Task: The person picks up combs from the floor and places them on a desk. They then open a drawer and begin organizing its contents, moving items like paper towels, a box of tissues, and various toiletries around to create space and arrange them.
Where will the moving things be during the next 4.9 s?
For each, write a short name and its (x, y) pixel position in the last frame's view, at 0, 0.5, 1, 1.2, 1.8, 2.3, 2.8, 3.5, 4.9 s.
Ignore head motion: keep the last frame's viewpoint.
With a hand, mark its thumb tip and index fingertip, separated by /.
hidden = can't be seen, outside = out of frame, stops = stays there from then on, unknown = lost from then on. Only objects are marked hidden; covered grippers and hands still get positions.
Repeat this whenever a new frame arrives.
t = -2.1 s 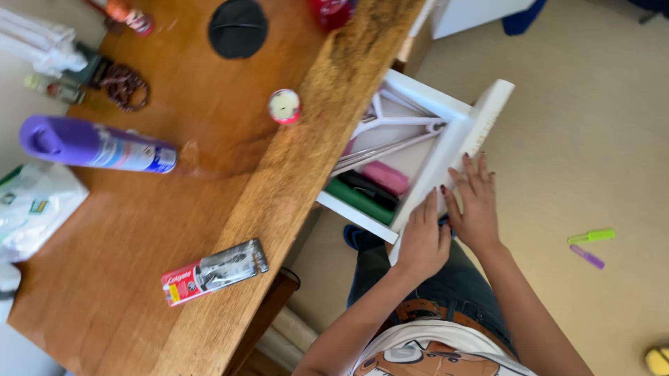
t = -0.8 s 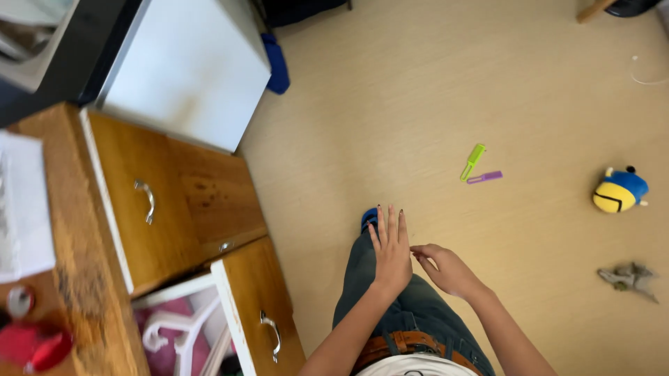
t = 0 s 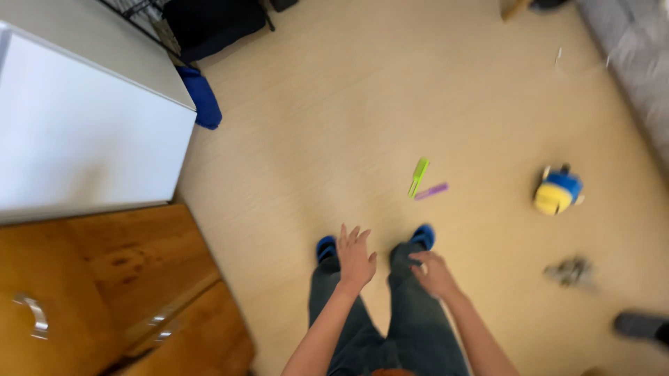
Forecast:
green comb: (418, 178) (418, 178) (418, 178) (454, 124) (459, 133) (435, 142) (407, 210) (360, 357) (83, 323)
purple comb: (432, 191) (432, 191) (432, 191) (465, 144) (469, 124) (444, 106) (429, 201) outside (66, 357)
left hand: (374, 255)/(366, 229) (453, 223)/(447, 208) (455, 143)/(449, 137) (458, 143)/(445, 131) (461, 149)/(457, 145) (432, 150)/(437, 152) (406, 215)/(411, 211) (333, 323)/(341, 312) (187, 335)/(157, 357)
right hand: (413, 268)/(412, 256) (467, 223)/(465, 218) (478, 171)/(483, 183) (471, 163)/(479, 175) (467, 157)/(471, 161) (453, 147)/(445, 152) (420, 229)/(417, 225) (375, 323)/(389, 331) (148, 294)/(161, 292)

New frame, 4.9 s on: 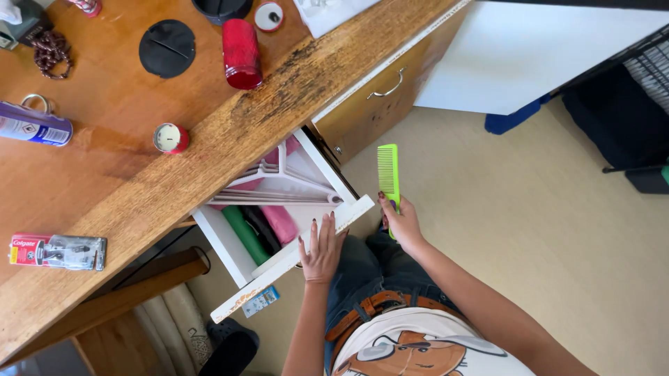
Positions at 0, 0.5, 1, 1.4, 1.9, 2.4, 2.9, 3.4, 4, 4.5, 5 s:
green comb: (390, 188) (422, 108) (405, 107) (454, 134) (564, 109) (454, 113) (451, 147) (452, 120) (440, 129) (500, 53) (458, 98)
purple comb: (391, 212) (404, 134) (392, 132) (435, 164) hidden hidden hidden hidden hidden (499, 72) (488, 46)
white drawer with wooden front: (383, 89) (383, 89) (388, 92) (438, 110) (474, 130) (485, 163) (490, 163) (485, 166) stops
pink paper towel pack: hidden hidden hidden hidden hidden (403, 53) (403, 53) (403, 53) (395, 59) (416, 72) (439, 131)
left hand: (344, 230)/(329, 215) (342, 238)/(334, 213) (383, 148)/(384, 136) (426, 126)/(401, 100) (454, 163)/(438, 149) (474, 197)/(447, 181) (468, 189)/(457, 184) (391, 108)/(367, 102) (367, 71)/(348, 74) (389, 106)/(374, 100) (412, 157)/(389, 148)
right hand: (383, 198)/(380, 203) (404, 107)/(405, 116) (396, 104)/(394, 117) (442, 134)/(439, 148) (539, 118)/(536, 118) (461, 121)/(456, 112) (462, 156)/(463, 151) (457, 135)/(461, 129) (445, 143)/(445, 139) (475, 76)/(483, 74) (453, 120)/(461, 115)

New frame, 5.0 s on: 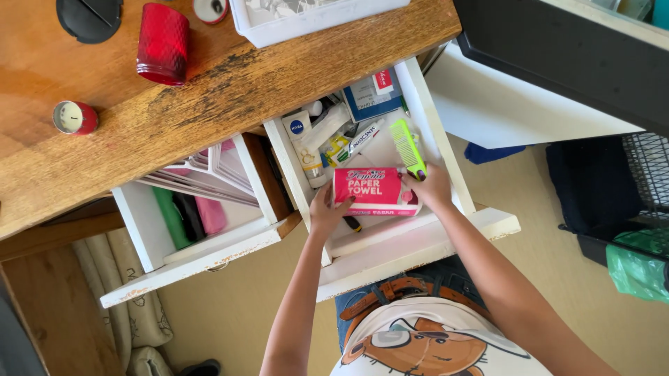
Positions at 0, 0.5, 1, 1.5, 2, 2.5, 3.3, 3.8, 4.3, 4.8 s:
green comb: (411, 157) (404, 144) (446, 55) (403, 15) (372, 41) stops
purple comb: (446, 125) (442, 89) (438, 50) (421, 25) (407, 39) stops
pink paper towel pack: (376, 191) (372, 185) (337, 163) (232, 76) stops
blue book: (371, 96) (371, 96) (371, 96) (371, 96) (371, 96) (367, 107) (381, 149) (347, 171) (333, 186) (331, 188)
red and white Hap Chan packet: (383, 80) (383, 80) (383, 80) (383, 80) (383, 80) (385, 102) (390, 138) (354, 180) (343, 197) (340, 198)
left hand: (351, 200)/(331, 180) (347, 179)/(333, 186) (297, 180)/(275, 171) (216, 123)/(212, 139) (252, 142)/(232, 160) (352, 189)/(313, 180) (342, 167)/(341, 169) (340, 172)/(340, 170) (332, 188)/(323, 187) (328, 192)/(319, 192)
right hand: (402, 176)/(413, 172) (401, 161)/(414, 155) (446, 64)/(434, 70) (414, 34)/(423, 17) (421, 91)/(424, 84) (378, 92)/(376, 104) (407, 163)/(412, 155) (390, 200)/(400, 178) (386, 115)/(385, 90) (388, 122)/(375, 100)

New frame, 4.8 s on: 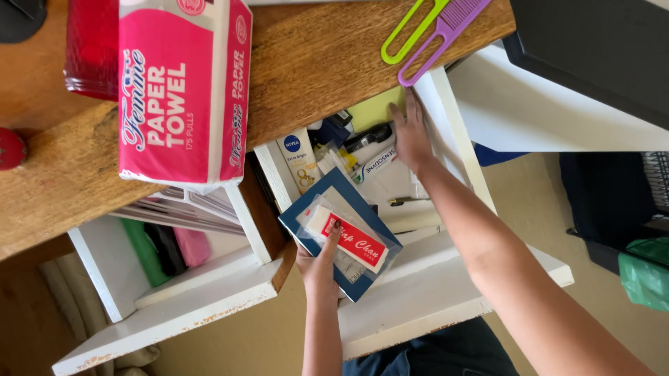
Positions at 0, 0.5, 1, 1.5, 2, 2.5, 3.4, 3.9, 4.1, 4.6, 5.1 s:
blue book: (340, 234) (342, 236) (343, 235) (342, 238) (340, 240) (338, 236) (348, 273) (372, 191) (383, 155) (381, 116) (393, 111)
red and white Hap Chan packet: (350, 240) (352, 242) (354, 240) (352, 242) (350, 241) (349, 238) (362, 285) (373, 209) (371, 199) (364, 206) (367, 210)
crumpled white tissue: hidden hidden hidden hidden hidden hidden (306, 203) (280, 190) stops
black stapler: (368, 137) (368, 137) (368, 137) (368, 137) (357, 152) (375, 188) stops
left hand: (335, 230)/(321, 226) (336, 230)/(323, 230) (339, 229)/(324, 226) (334, 233)/(323, 228) (330, 235)/(322, 229) (328, 233)/(319, 229) (344, 274)/(337, 263) (356, 193)/(349, 184) (347, 186)/(344, 177) (341, 191)/(343, 177) (344, 191)/(348, 177)
right hand: (406, 132)/(390, 106) (396, 112)/(386, 92) (412, 128)/(407, 103) (406, 154)/(405, 133) (387, 158)/(372, 134) (363, 113)/(371, 89) (374, 224)/(370, 200) (398, 202)/(390, 187) (407, 171)/(402, 157) (392, 95)/(405, 79) (373, 134)/(362, 104)

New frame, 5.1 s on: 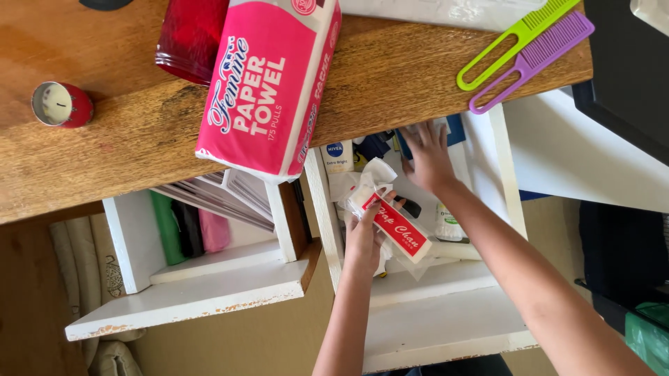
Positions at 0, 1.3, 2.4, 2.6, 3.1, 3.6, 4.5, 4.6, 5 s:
right hand: (407, 152)/(403, 122) (395, 153)/(416, 117) (366, 158)/(378, 112) (365, 149)/(377, 119) (378, 128)/(396, 108) (395, 116)/(395, 107) (360, 117)/(362, 101) (375, 128)/(374, 117) (467, 185)/(466, 166)

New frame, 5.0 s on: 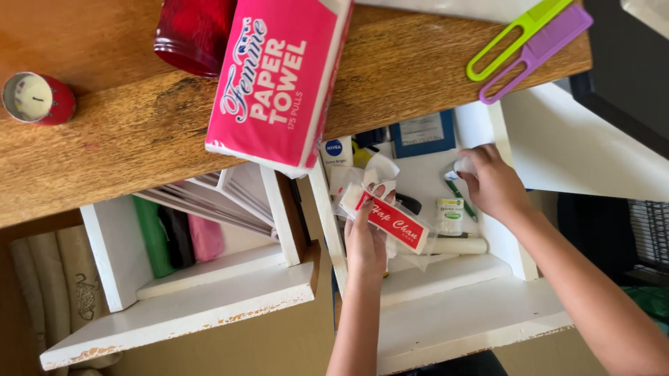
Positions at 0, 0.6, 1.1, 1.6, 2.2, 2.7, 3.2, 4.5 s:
red and white Hap Chan packet: (388, 218) (390, 212) (401, 139) (387, 145) (373, 151) (381, 157) (391, 152) hidden
left hand: (367, 202)/(370, 187) (370, 198)/(370, 190) (362, 192)/(351, 180) (370, 195)/(367, 183) (363, 197)/(366, 186) (358, 199)/(366, 189) (355, 196)/(354, 185) (367, 191)/(366, 179)
right hand: (462, 174)/(462, 155) (432, 192)/(433, 179) (408, 142)/(409, 136) (341, 93)/(355, 80) (376, 147)/(368, 141) (389, 167)/(384, 163) (397, 164)/(394, 155) (339, 111)/(343, 98)

